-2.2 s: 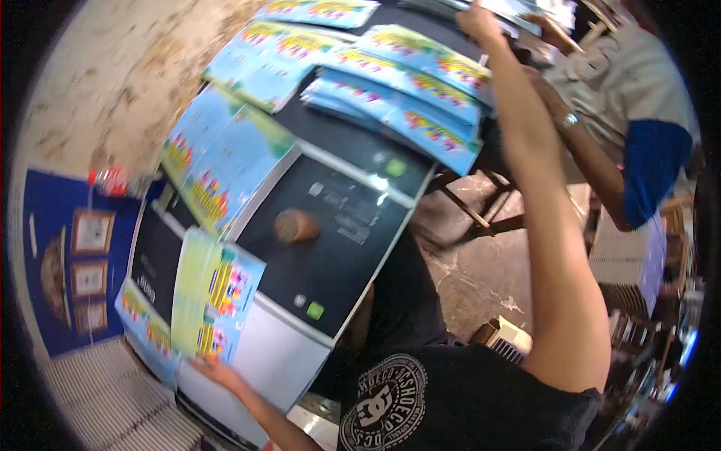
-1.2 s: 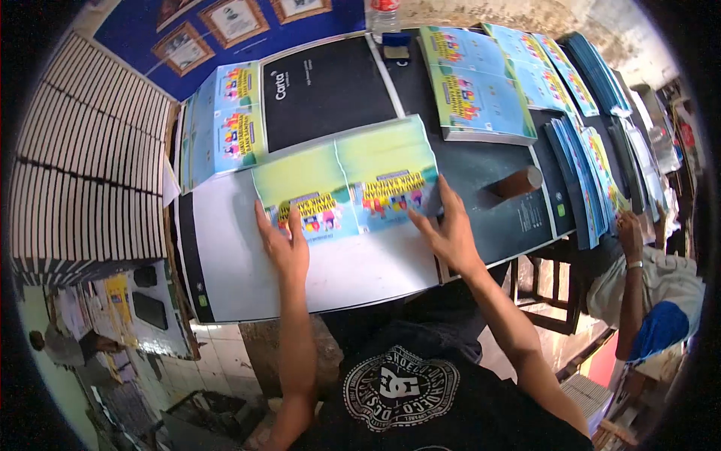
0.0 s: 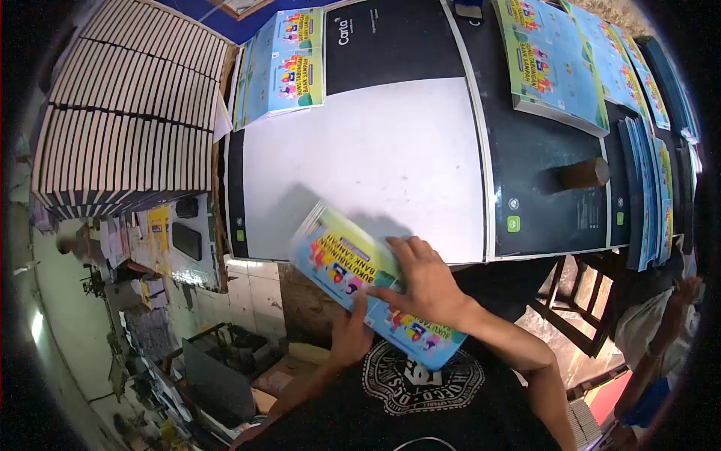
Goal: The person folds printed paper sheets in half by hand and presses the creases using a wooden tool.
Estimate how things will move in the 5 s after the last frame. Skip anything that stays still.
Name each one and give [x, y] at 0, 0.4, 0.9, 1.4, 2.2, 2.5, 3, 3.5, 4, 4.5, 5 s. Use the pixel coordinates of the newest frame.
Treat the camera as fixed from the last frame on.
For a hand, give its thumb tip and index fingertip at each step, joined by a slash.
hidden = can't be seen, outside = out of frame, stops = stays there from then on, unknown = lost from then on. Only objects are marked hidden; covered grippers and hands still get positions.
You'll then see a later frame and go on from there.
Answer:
folded bunch of printed booklet covers: [372, 284] [374, 130] [406, 156] [396, 157] [449, 161] [418, 163] [381, 163] [260, 50] [282, 65] [286, 57] [286, 57]
left hand: [358, 295]/[368, 285] [382, 244]/[351, 197] [425, 309]/[300, 88] [216, 378]/[208, 28] [414, 184]/[398, 145] [377, 165]/[356, 157] [300, 153]/[309, 151] [139, 68]/[127, 80] [257, 115]/[285, 113] [338, 62]/[327, 49] [536, 55]/[502, 69]
right hand: [377, 292]/[391, 241] [408, 237]/[465, 110] [441, 236]/[495, 125] [417, 251]/[456, 188] [489, 178]/[480, 171] [472, 149]/[473, 155] [408, 187]/[406, 178] [260, 44]/[264, 51] [313, 62]/[336, 66] [478, 169]/[486, 158] [519, 223]/[520, 210]

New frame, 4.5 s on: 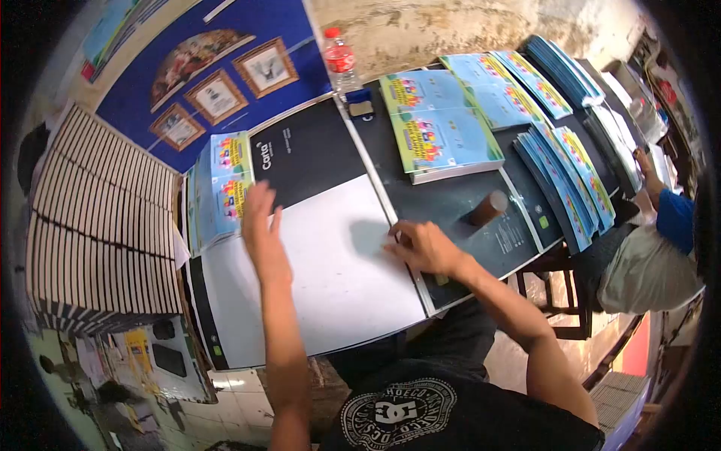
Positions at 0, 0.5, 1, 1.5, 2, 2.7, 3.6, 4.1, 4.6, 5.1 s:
bunch of printed booklet cover sheets: [439, 121] [439, 121] [439, 121] [439, 121] [442, 120] [308, 100] [357, 291] [358, 272] [374, 304] [374, 308]
left hand: [261, 201]/[253, 186] [414, 134]/[395, 154] [442, 141]/[409, 133] [460, 168]/[463, 151] [463, 162]/[463, 149] [139, 90]/[159, 103] [262, 319]/[254, 303] [264, 322]/[261, 317] [302, 316]/[300, 317] [318, 374]/[308, 362]
right hand: [390, 248]/[396, 236] [436, 276]/[436, 265] [448, 277]/[444, 265] [447, 280]/[443, 268] [448, 277]/[444, 268] [443, 199]/[477, 166] [403, 281]/[411, 267] [416, 271]/[415, 264] [445, 305]/[449, 296] [432, 352]/[448, 313]

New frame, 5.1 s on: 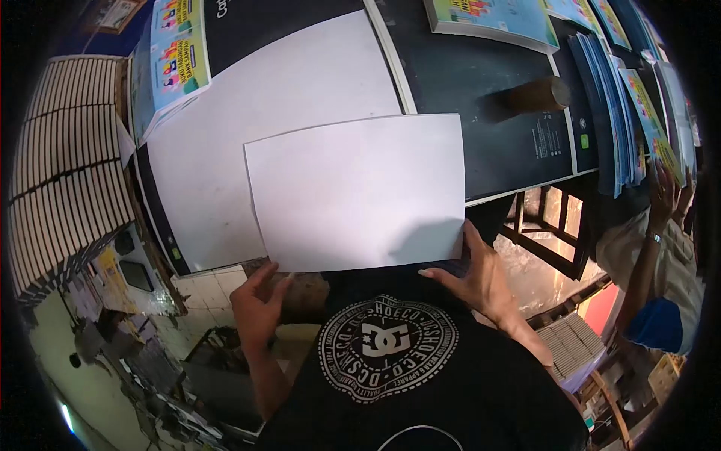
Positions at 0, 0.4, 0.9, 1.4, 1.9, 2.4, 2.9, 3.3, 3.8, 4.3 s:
bunch of printed booklet cover sheets: [358, 194] [362, 195] [358, 200] [314, 106] [333, 169] [341, 131] [346, 174] [354, 184] [359, 183] [371, 194]
left hand: [285, 282]/[272, 265] [303, 292]/[284, 265] [271, 267]/[275, 255] [206, 218]/[197, 207] [240, 213]/[220, 202] [248, 193]/[238, 184] [268, 194]/[270, 186] [277, 214]/[264, 203] [299, 284]/[281, 254] [299, 287]/[285, 265]
right hand: [431, 271]/[458, 219] [449, 269]/[476, 211] [470, 244]/[462, 227] [464, 162]/[462, 147] [441, 161]/[445, 142] [435, 149]/[437, 145] [456, 182]/[450, 175] [466, 237]/[459, 224] [458, 248]/[472, 209] [486, 226]/[494, 197]

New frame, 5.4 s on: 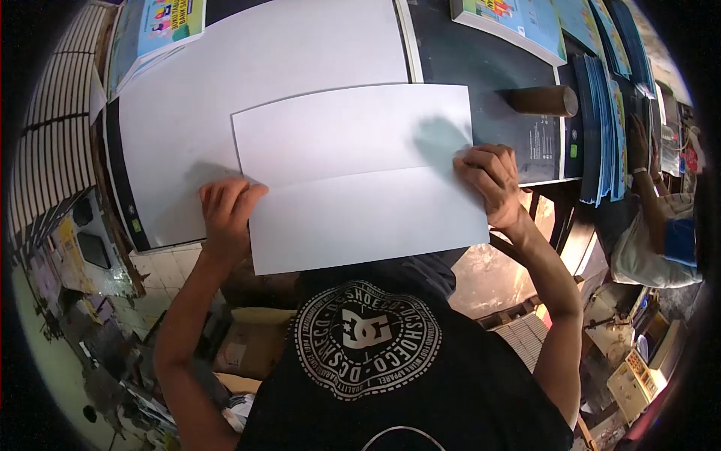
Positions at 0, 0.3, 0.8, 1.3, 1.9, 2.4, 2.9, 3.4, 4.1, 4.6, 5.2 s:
bunch of printed booklet cover sheets: [360, 176] [358, 175] [359, 174] [358, 175] [356, 176] [356, 175] [361, 172] [362, 173] [361, 165] [358, 149] [361, 170]
left hand: [265, 207]/[260, 187] [263, 207]/[256, 190] [263, 207]/[253, 191] [263, 206]/[255, 191] [262, 209]/[252, 191] [262, 207]/[251, 191] [256, 206]/[252, 193] [259, 206]/[253, 191] [256, 194]/[249, 183] [266, 178]/[250, 157] [258, 200]/[251, 188]
right hand: [460, 192]/[457, 163] [459, 189]/[459, 163] [464, 181]/[466, 153] [456, 193]/[457, 161] [453, 198]/[452, 167] [456, 194]/[456, 167] [459, 186]/[463, 154] [464, 176]/[467, 146] [462, 167]/[467, 135] [443, 161]/[462, 127] [464, 182]/[472, 146]

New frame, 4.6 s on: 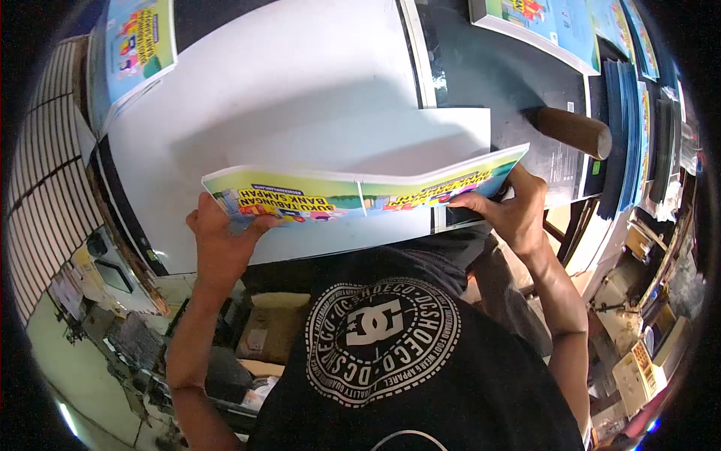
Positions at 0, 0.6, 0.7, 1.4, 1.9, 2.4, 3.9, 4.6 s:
bunch of printed booklet cover sheets: [363, 192] [367, 214] [367, 213] [363, 185] [365, 190] [345, 172] [350, 176] [372, 179]
left hand: [271, 220]/[251, 199] [265, 242]/[257, 230] [263, 241]/[256, 230] [278, 222]/[261, 207] [277, 226]/[260, 209] [277, 216]/[258, 203] unknown
right hand: [455, 204]/[478, 163] [476, 219]/[487, 185] [479, 216]/[489, 182] [450, 197]/[487, 136] [396, 337]/[509, 295] [281, 187]/[302, 101] [292, 177]/[309, 105] [297, 175]/[306, 113]

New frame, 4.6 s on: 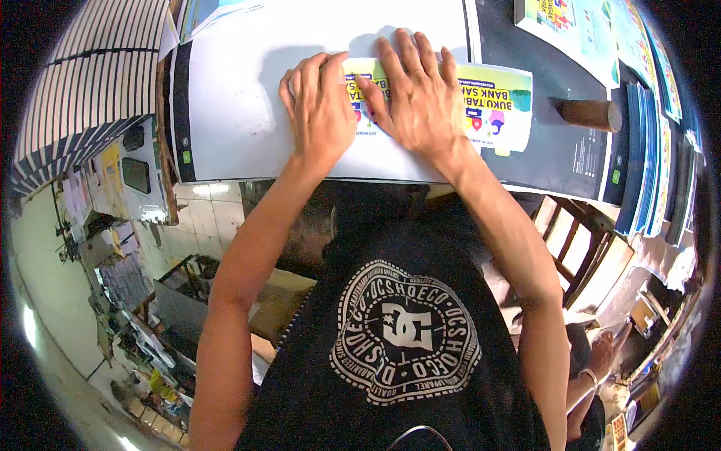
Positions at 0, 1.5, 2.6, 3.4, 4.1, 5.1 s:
bunch of printed booklet cover sheets: [426, 104] [410, 96] [417, 92] [427, 86] [434, 95] [423, 88]
left hand: [343, 80]/[347, 57] [394, 68]/[392, 30] [397, 68]/[404, 47] [404, 83]/[400, 54] [415, 78]/[401, 43] [406, 64]/[406, 46]
right hand: [368, 81]/[388, 40] [402, 79]/[403, 39] [453, 82]/[482, 53] [361, 198]/[355, 50] [393, 135]/[434, 27] [499, 121]/[528, 41]

